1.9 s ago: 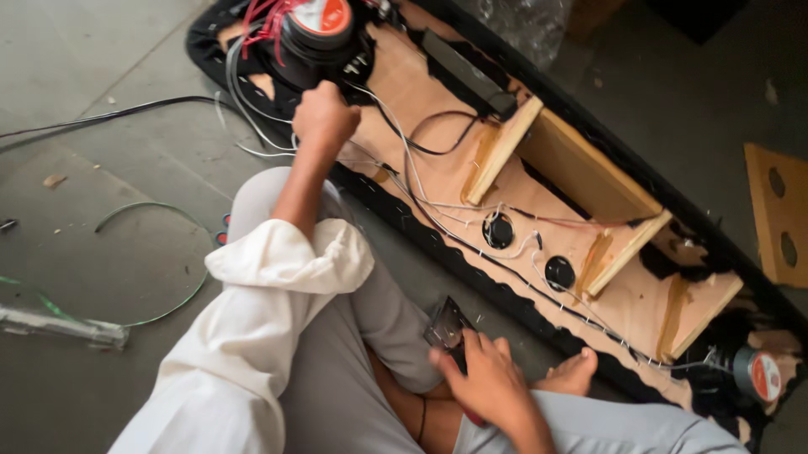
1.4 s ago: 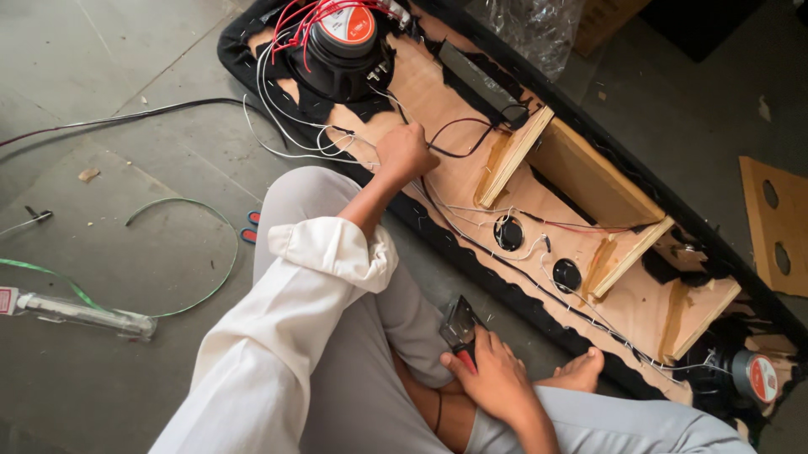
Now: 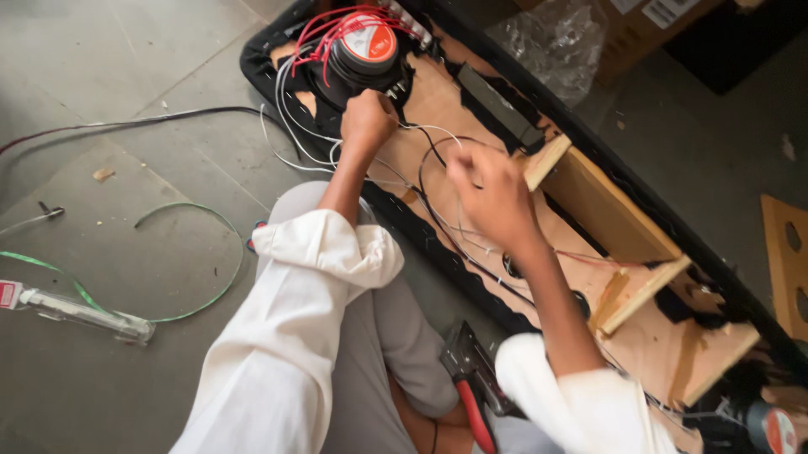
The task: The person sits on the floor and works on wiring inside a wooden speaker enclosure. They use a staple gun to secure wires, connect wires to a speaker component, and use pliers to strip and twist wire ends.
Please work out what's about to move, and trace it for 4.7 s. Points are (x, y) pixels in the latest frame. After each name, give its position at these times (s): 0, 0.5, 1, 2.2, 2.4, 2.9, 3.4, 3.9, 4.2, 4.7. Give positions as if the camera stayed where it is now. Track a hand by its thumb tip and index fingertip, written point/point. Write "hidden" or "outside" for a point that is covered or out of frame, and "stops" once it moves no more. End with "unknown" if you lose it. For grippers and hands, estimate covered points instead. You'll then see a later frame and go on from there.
staple gun with red handle: (472, 378) (472, 378) (472, 378) (502, 278) (497, 253) (495, 250) (493, 250) (486, 248) (496, 272) (499, 349)
single white speaker wire: (436, 129) (407, 82) (411, 89) (422, 162) (417, 157) (418, 157) (418, 157) (418, 158) (417, 159) (410, 146)
left hand: (384, 112)/(387, 109) (407, 82)/(409, 91) (408, 72)/(399, 79) (441, 217)/(445, 218) (445, 216)/(446, 216) (445, 218)/(444, 218) (446, 212)/(443, 215) (450, 211)/(447, 215) (443, 211)/(445, 212) (432, 185)/(434, 185)
right hand: (454, 168)/(456, 159) (417, 79)/(417, 82) (435, 71)/(433, 79) (508, 302)/(501, 274) (499, 271)/(488, 255) (493, 261)/(489, 259) (482, 253)/(499, 275) (473, 258)/(485, 266) (491, 297)/(508, 304) (502, 379)/(517, 371)

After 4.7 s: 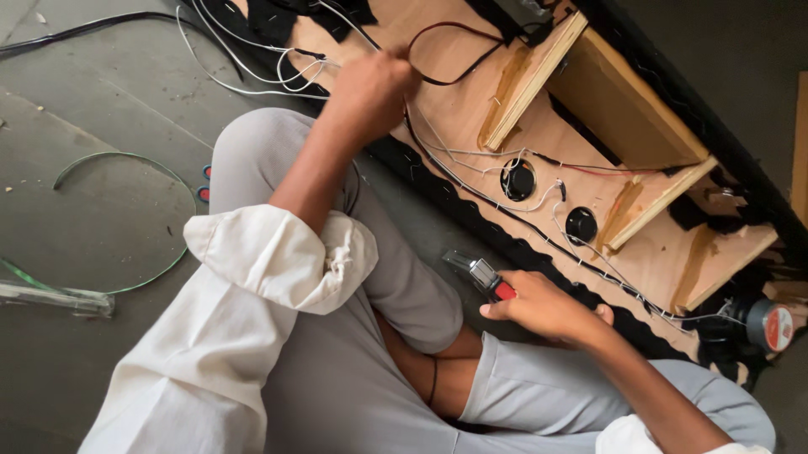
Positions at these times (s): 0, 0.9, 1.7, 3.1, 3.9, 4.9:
staple gun with red handle: (486, 280) (433, 115) (409, 100) (371, 84) (469, 311) (460, 324)
bunch of loose white wires: (283, 68) (283, 68) (283, 68) (283, 68) (257, 41) outside
single white speaker wire: (366, 40) (351, 29) (369, 59) (357, 52) (374, 72) (374, 72)
left hand: (401, 93)/(403, 93) (364, 89)/(373, 84) (328, 56)/(336, 55) (320, 54)/(330, 49) (248, 37)/(244, 61) outside
right hand: (489, 311)/(504, 300) (437, 141)/(450, 143) (421, 122)/(442, 120) (391, 116)/(414, 122) (467, 335)/(488, 296) (408, 177)/(430, 121)

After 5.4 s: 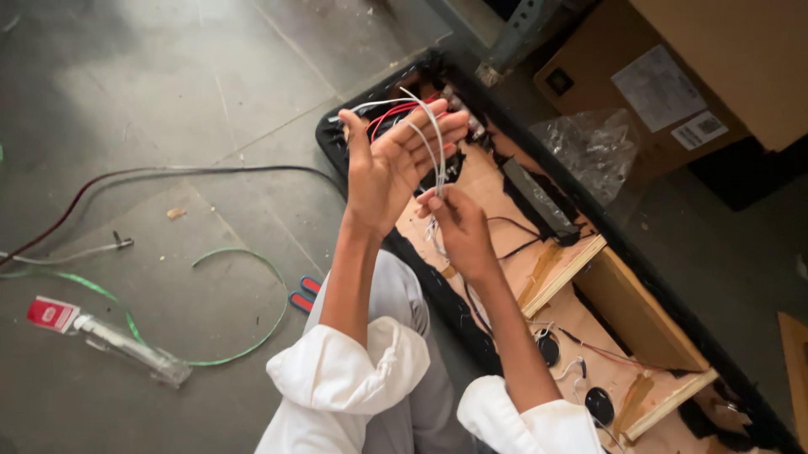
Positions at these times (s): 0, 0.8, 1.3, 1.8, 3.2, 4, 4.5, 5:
staple gun with red handle: outside outside (497, 445) (484, 434) stops
bunch of loose white wires: (437, 164) (413, 161) (406, 172) (397, 174) (357, 178) stops
single white speaker wire: (453, 231) (453, 231) (453, 231) (453, 231) (475, 204) (453, 164) (438, 168) (439, 198)
dark red-black speaker wire: (502, 219) (502, 219) (502, 219) (502, 219) (502, 219) (502, 219) (485, 237) (470, 200)
left hand: (338, 113)/(444, 105) (428, 212)/(426, 212) (418, 203)/(406, 194) (417, 197)/(403, 191) (462, 192)/(457, 191) (453, 156)/(435, 167) (447, 151)/(427, 158) (459, 154)/(444, 167)
right hand: (432, 200)/(422, 204) (442, 135)/(437, 125) (486, 417)/(493, 404) (491, 288)/(494, 272) (500, 219)/(493, 214) (470, 202)/(468, 199) (489, 240)/(482, 227) (451, 221)/(450, 213)

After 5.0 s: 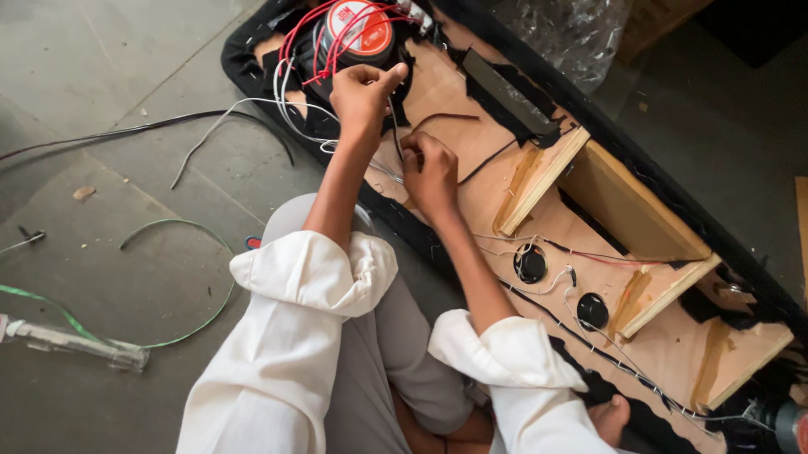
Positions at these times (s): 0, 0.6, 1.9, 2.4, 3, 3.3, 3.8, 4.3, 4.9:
staple gun with red handle: (477, 393) (477, 393) (477, 393) (477, 393) (477, 393) (477, 393) (477, 393) (477, 393) (516, 358)
red and blue handled pliers: (254, 242) (254, 242) (254, 242) (254, 242) (254, 242) (254, 242) (254, 242) (254, 242) (245, 286)
single white speaker wire: (394, 126) (401, 125) (389, 111) (396, 111) (398, 114) (394, 114) (394, 120) (497, 32) (497, 32)
dark red-black speaker wire: (427, 121) (413, 136) (439, 187) (410, 168) stops
left hand: (403, 66)/(388, 86) (394, 78)/(384, 90) (388, 75)/(379, 86) (382, 69)/(370, 81) (368, 73)/(367, 80) (374, 76)/(370, 75) (366, 81)/(369, 79) (331, 122)/(324, 131) (276, 337)/(274, 307)
right hand: (411, 151)/(408, 141) (418, 117)/(435, 102) (457, 122)/(474, 103) (390, 87)/(388, 85) (395, 85)/(396, 89) (390, 89)/(392, 94) (395, 88)/(395, 95) (459, 330)/(475, 312) (515, 401)/(530, 395)

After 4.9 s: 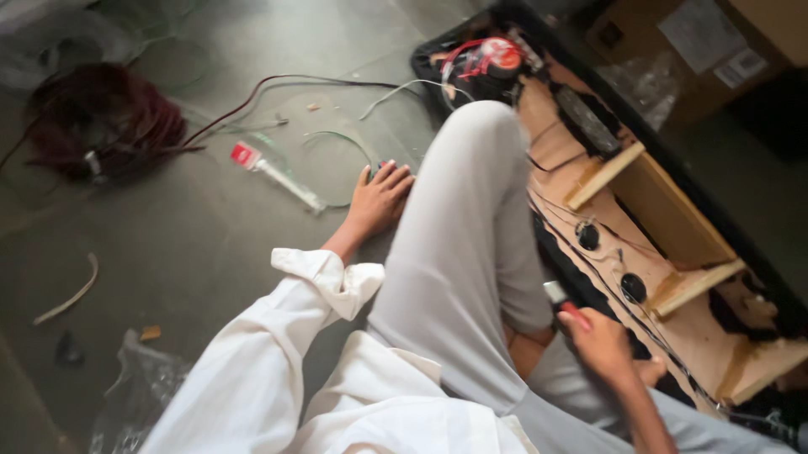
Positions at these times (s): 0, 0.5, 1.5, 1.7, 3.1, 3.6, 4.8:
staple gun with red handle: (566, 306) (608, 159) (386, 101) stops
red and blue handled pliers: (383, 170) (305, 128) (277, 48) (278, 42) (620, 185) (558, 203) (564, 108)
bunch of loose white wires: (448, 91) (448, 91) (448, 91) (448, 91) (448, 91) (494, 66) (560, 107)
left hand: (400, 202)/(408, 178) (240, 164)/(222, 143) (235, 122)/(204, 94) (236, 120)/(205, 91) (485, 33)/(471, 22) (521, 34)/(514, 24) (594, 68)/(590, 76)
right hand: (566, 314)/(576, 321) (597, 154)/(611, 161) (323, 76)/(319, 68) (322, 63)/(312, 48) (615, 179)/(614, 180) (548, 185)/(553, 180) (591, 83)/(598, 80)

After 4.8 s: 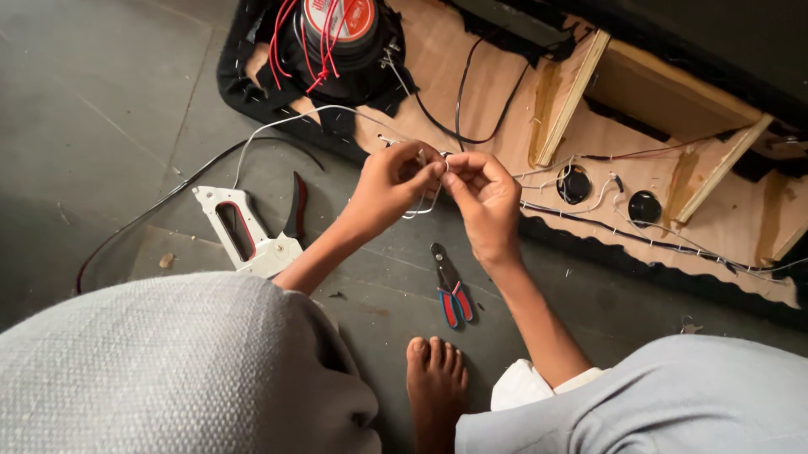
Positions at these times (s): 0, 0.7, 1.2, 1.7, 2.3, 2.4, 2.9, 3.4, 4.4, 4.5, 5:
red and blue handled pliers: (451, 289) (451, 289) (451, 289) (451, 289) (451, 289) (451, 289) (451, 289) (438, 262) (459, 223) (465, 211) (458, 219)
bunch of loose white wires: (432, 179) (435, 183) (437, 187) (438, 193) (435, 187) (435, 187) (412, 183) (374, 203) (408, 185) (388, 188) (396, 180)
left hand: (437, 164)/(439, 165) (429, 184)/(425, 174) (429, 187)/(426, 183) (437, 194)/(433, 196) (433, 188)/(432, 191) (432, 186)/(431, 190) (383, 153)/(388, 163) (339, 173)/(339, 170) (417, 192)/(417, 190) (423, 195)/(420, 196) (415, 180)/(412, 177)
right hand: (447, 174)/(451, 161) (432, 180)/(468, 141) (438, 187)/(468, 134) (443, 191)/(458, 160) (433, 193)/(473, 155) (435, 193)/(463, 163) (454, 200)/(483, 166) (433, 297)/(453, 258) (444, 223)/(435, 213) (443, 210)/(435, 195) (441, 234)/(439, 208)

